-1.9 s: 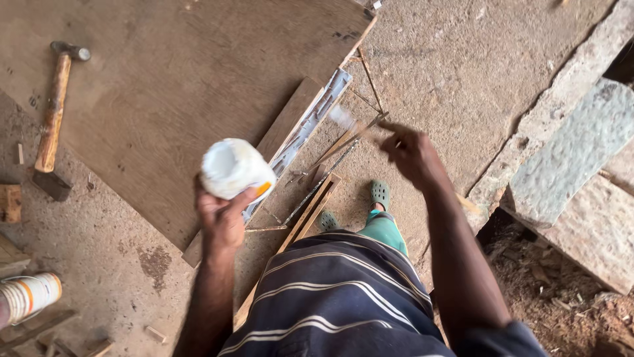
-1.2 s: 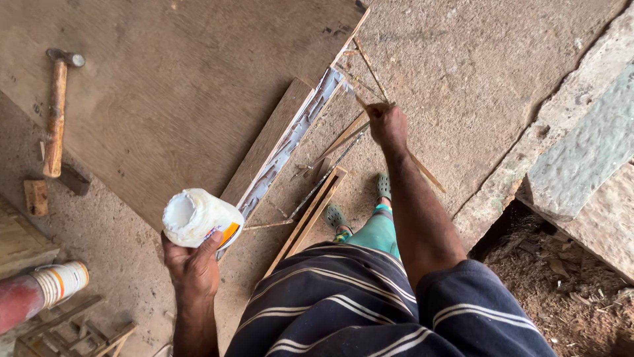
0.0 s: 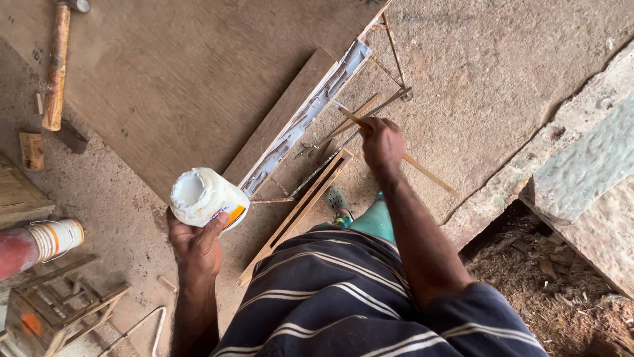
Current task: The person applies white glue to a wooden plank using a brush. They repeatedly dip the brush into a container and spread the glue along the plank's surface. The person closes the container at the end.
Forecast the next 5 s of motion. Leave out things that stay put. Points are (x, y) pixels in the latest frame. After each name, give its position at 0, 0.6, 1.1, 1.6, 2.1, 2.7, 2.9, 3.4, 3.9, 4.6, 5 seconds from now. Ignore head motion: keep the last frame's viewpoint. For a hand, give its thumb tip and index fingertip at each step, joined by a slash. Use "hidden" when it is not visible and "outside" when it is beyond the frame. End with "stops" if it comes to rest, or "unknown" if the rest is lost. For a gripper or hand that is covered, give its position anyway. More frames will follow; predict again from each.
white plastic glue jar: (209, 200) (207, 201) (211, 199) (211, 199) (211, 201) (213, 202) (212, 202) (208, 209) (202, 217) (189, 232) (180, 232)
thin wooden glue spreading stick: (395, 149) (384, 159) (388, 154) (393, 161) (381, 162) (374, 156) (361, 166) (365, 159) (358, 127) (344, 112) (348, 116)
left hand: (221, 214)/(191, 192) (220, 216)/(191, 191) (223, 213)/(197, 187) (223, 211)/(194, 188) (223, 216)/(196, 192) (224, 217)/(197, 191) (223, 218)/(196, 193) (220, 223)/(193, 201) (214, 230)/(186, 208) (202, 243)/(173, 225) (194, 243)/(164, 227)
right hand: (364, 125)/(363, 123) (366, 135)/(362, 139) (364, 125)/(362, 131) (375, 131)/(370, 131) (366, 139)/(360, 140) (360, 135)/(355, 134) (348, 143)/(342, 147) (349, 143)/(347, 140) (362, 104)/(366, 96) (348, 84)/(346, 81) (365, 81)/(353, 80)

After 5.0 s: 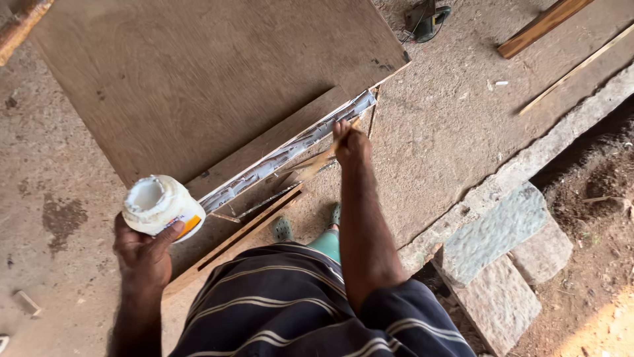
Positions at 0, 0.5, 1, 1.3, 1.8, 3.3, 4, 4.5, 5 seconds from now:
white plastic glue jar: (163, 209) (150, 219) (145, 235) (149, 241) (150, 272) (218, 313) (234, 295) (240, 295) (236, 302)
thin wooden glue spreading stick: (333, 149) (321, 160) (308, 143) (307, 137) (383, 178) (374, 138) (378, 159) (384, 166) (366, 151)
left hand: (176, 225)/(146, 199) (166, 234)/(140, 206) (160, 248)/(131, 225) (163, 254)/(135, 233) (169, 281)/(137, 269) (241, 321)/(203, 312) (257, 305)/(222, 290) (261, 306)/(224, 290) (259, 309)/(227, 298)
right hand: (356, 124)/(345, 121) (337, 130)/(335, 122) (326, 136)/(318, 137) (322, 131)/(315, 133) (377, 150)/(373, 150) (366, 135)/(370, 123) (375, 144)/(368, 143) (378, 146)/(371, 148) (358, 145)/(360, 136)

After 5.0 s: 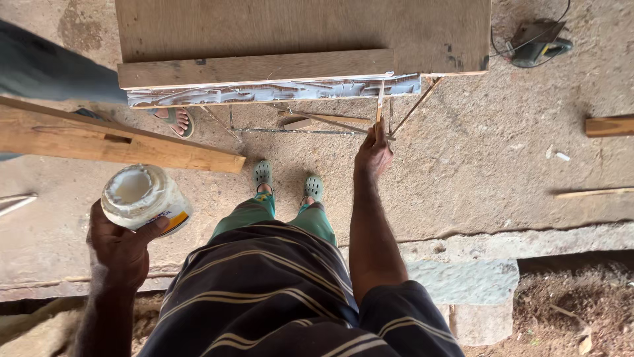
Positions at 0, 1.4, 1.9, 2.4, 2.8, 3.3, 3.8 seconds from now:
white plastic glue jar: (146, 200) (161, 232) (133, 287) (109, 330) (191, 306) (489, 210) outside
thin wooden glue spreading stick: (377, 137) (352, 151) (338, 171) (343, 230) (384, 253) (526, 284) outside
left hand: (164, 219)/(139, 192) (177, 252)/(149, 219) (149, 308)/(119, 277) outside/(97, 318) (201, 334)/(183, 289) (485, 241)/(478, 187) outside
right hand: (374, 127)/(381, 119) (352, 147)/(351, 139) (331, 163)/(331, 159) (334, 224)/(339, 216) (379, 237)/(382, 231) (537, 265)/(537, 257) outside

